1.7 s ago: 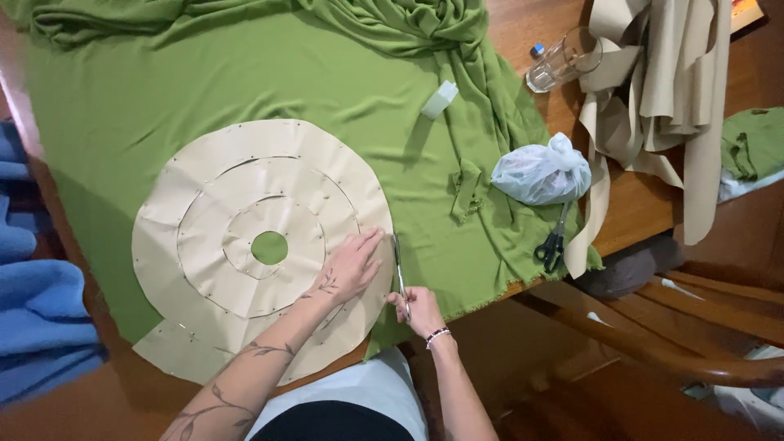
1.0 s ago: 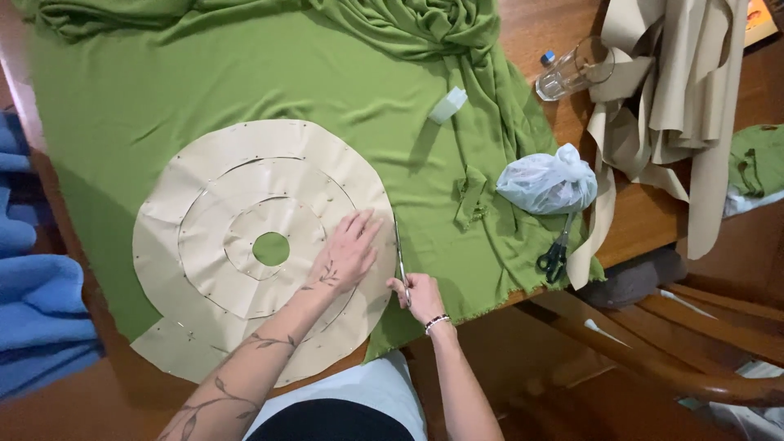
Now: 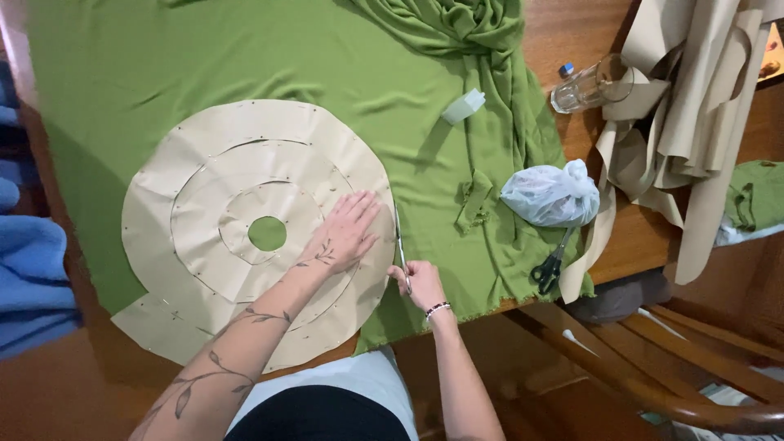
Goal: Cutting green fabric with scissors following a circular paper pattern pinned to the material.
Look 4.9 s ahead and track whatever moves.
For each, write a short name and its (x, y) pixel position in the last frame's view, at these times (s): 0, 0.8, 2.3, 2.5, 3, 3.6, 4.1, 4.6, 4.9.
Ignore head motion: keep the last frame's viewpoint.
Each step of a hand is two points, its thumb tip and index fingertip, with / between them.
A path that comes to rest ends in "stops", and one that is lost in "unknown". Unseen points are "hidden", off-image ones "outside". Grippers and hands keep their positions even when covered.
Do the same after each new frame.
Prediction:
silver metal scissors: (401, 250) (402, 236) (400, 200) (401, 199) (403, 194) (399, 183) (399, 178) (388, 166) (392, 167)
left hand: (377, 238)/(380, 205) (378, 221)/(378, 190) (376, 207)/(374, 184) (375, 208)/(374, 183) (371, 201)/(368, 175) (368, 194)/(362, 172) (362, 188)/(355, 163) (361, 182)/(353, 157) (360, 182)/(351, 157)
right hand: (383, 267)/(400, 288) (384, 255)/(403, 274) (388, 220)/(408, 236) (389, 222)/(413, 236) (396, 220)/(419, 230) (393, 210)/(418, 216) (396, 204)/(420, 207) (389, 195)/(413, 199) (390, 195)/(415, 197)

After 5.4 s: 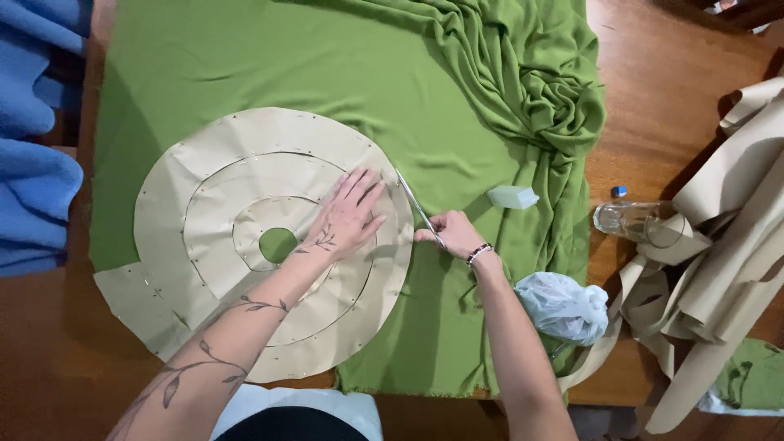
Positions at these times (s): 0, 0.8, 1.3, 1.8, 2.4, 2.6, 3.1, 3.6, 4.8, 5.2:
silver metal scissors: (421, 211) (419, 201) (417, 193) (418, 189) (412, 178) (414, 176) (410, 169) (406, 167) (389, 153) (389, 151)
left hand: (384, 218)/(383, 185) (379, 207)/(378, 176) (377, 203)/(373, 170) (375, 204)/(370, 172) (373, 205)/(368, 171) (371, 204)/(367, 172) (350, 186)/(339, 152) stops
right hand: (410, 237)/(434, 244) (409, 226)/(435, 231) (406, 217)/(433, 223) (411, 214)/(438, 216) (409, 210)/(437, 203) (414, 206)/(441, 199) (410, 200)/(440, 192) (408, 198)/(437, 189) (391, 184)/(418, 176) (392, 183)/(419, 172)

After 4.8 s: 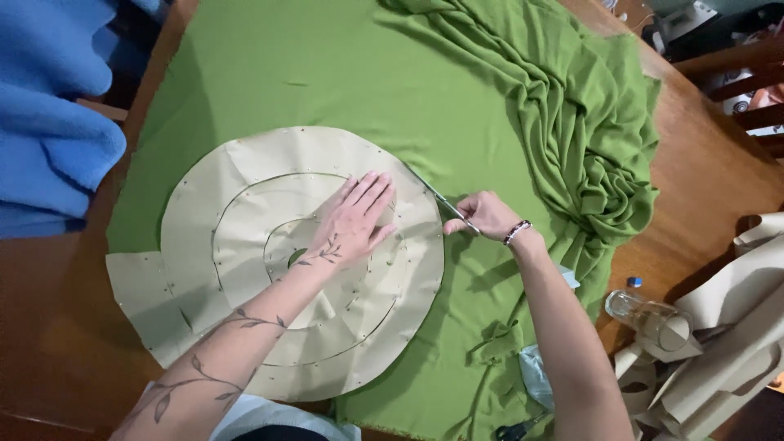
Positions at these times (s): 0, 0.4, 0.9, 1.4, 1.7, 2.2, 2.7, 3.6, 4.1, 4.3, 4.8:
silver metal scissors: (445, 202) (445, 199) (455, 200) (442, 188) (439, 189) (438, 186) (436, 175) (423, 172) (411, 170) (410, 167) (401, 158)
left hand: (398, 228)/(395, 187) (398, 228)/(396, 189) (398, 229)/(394, 188) (382, 212)/(373, 168) (378, 211)/(368, 165) (377, 210)/(365, 163) (374, 209)/(363, 164) (366, 213)/(355, 168) (365, 216)/(354, 170) (364, 216)/(353, 170) (350, 214)/(322, 160)
right hand: (440, 234)/(467, 232) (441, 232)/(468, 227) (455, 237)/(484, 226) (444, 218)/(468, 210) (436, 218)/(471, 199) (436, 218)/(470, 201) (441, 213)/(471, 190) (430, 207)/(457, 188) (418, 206)/(445, 188) (415, 204)/(443, 182) (409, 197)/(432, 161)

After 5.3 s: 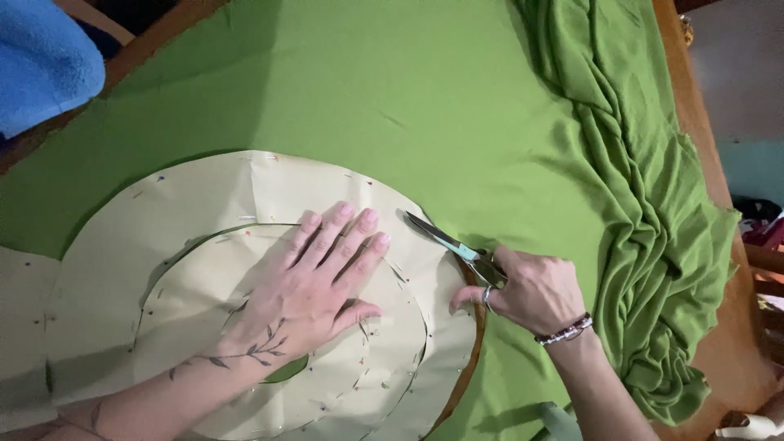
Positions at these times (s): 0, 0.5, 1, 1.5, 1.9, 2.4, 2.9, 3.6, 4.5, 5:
silver metal scissors: (462, 250) (465, 252) (475, 268) (472, 264) (475, 261) (480, 259) (472, 241) (472, 234) (446, 212) (433, 203)
right hand: (453, 306)/(508, 274) (454, 305)/(507, 271) (478, 323)/(505, 307) (472, 316)/(507, 300) (477, 313)/(515, 295) (487, 316)/(519, 290) (473, 291)/(515, 262) (481, 287)/(515, 261) (455, 263)/(500, 229) (446, 260)/(491, 215)

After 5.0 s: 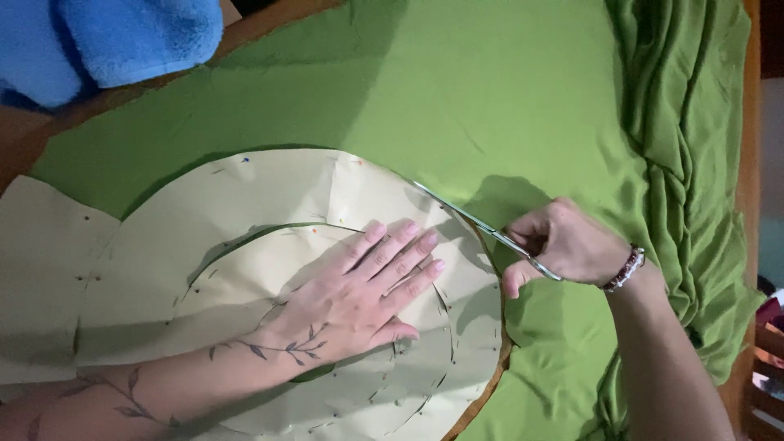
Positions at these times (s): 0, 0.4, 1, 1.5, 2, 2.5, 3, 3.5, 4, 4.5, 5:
silver metal scissors: (492, 232) (490, 227) (473, 220) (459, 208) (450, 202) (448, 196) (428, 184) (426, 174) (419, 171) (402, 166) (400, 162)
left hand: (418, 333)/(445, 261) (417, 336)/(441, 261) (417, 342)/(438, 265) (416, 346)/(436, 264) (413, 351)/(430, 269) (410, 351)/(429, 270) (409, 353)/(432, 269) (406, 351)/(428, 271) (342, 300)/(314, 198) (338, 312)/(315, 211) (335, 307)/(313, 210)
right hand: (497, 291)/(550, 257) (495, 283)/(549, 248) (485, 272)/(529, 243) (466, 268)/(518, 230) (458, 262)/(509, 221) (463, 255)/(506, 216) (442, 245)/(488, 194) (445, 231)/(487, 189) (443, 236)/(477, 175) (429, 222)/(467, 165) (430, 211)/(466, 155)

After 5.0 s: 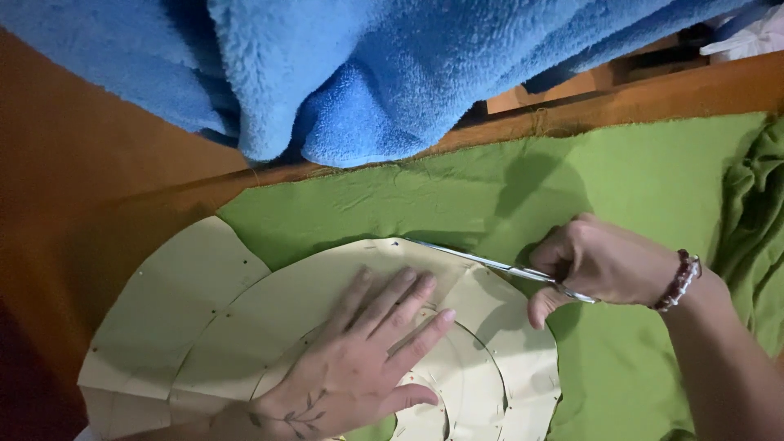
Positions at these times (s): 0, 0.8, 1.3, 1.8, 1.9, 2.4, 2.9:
silver metal scissors: (512, 269) outside outside outside outside outside outside
left hand: (441, 403)/(452, 313) (397, 418)/(423, 367) outside outside outside (215, 385)/(280, 351) outside
right hand: (536, 328)/(580, 287) outside outside outside outside outside outside

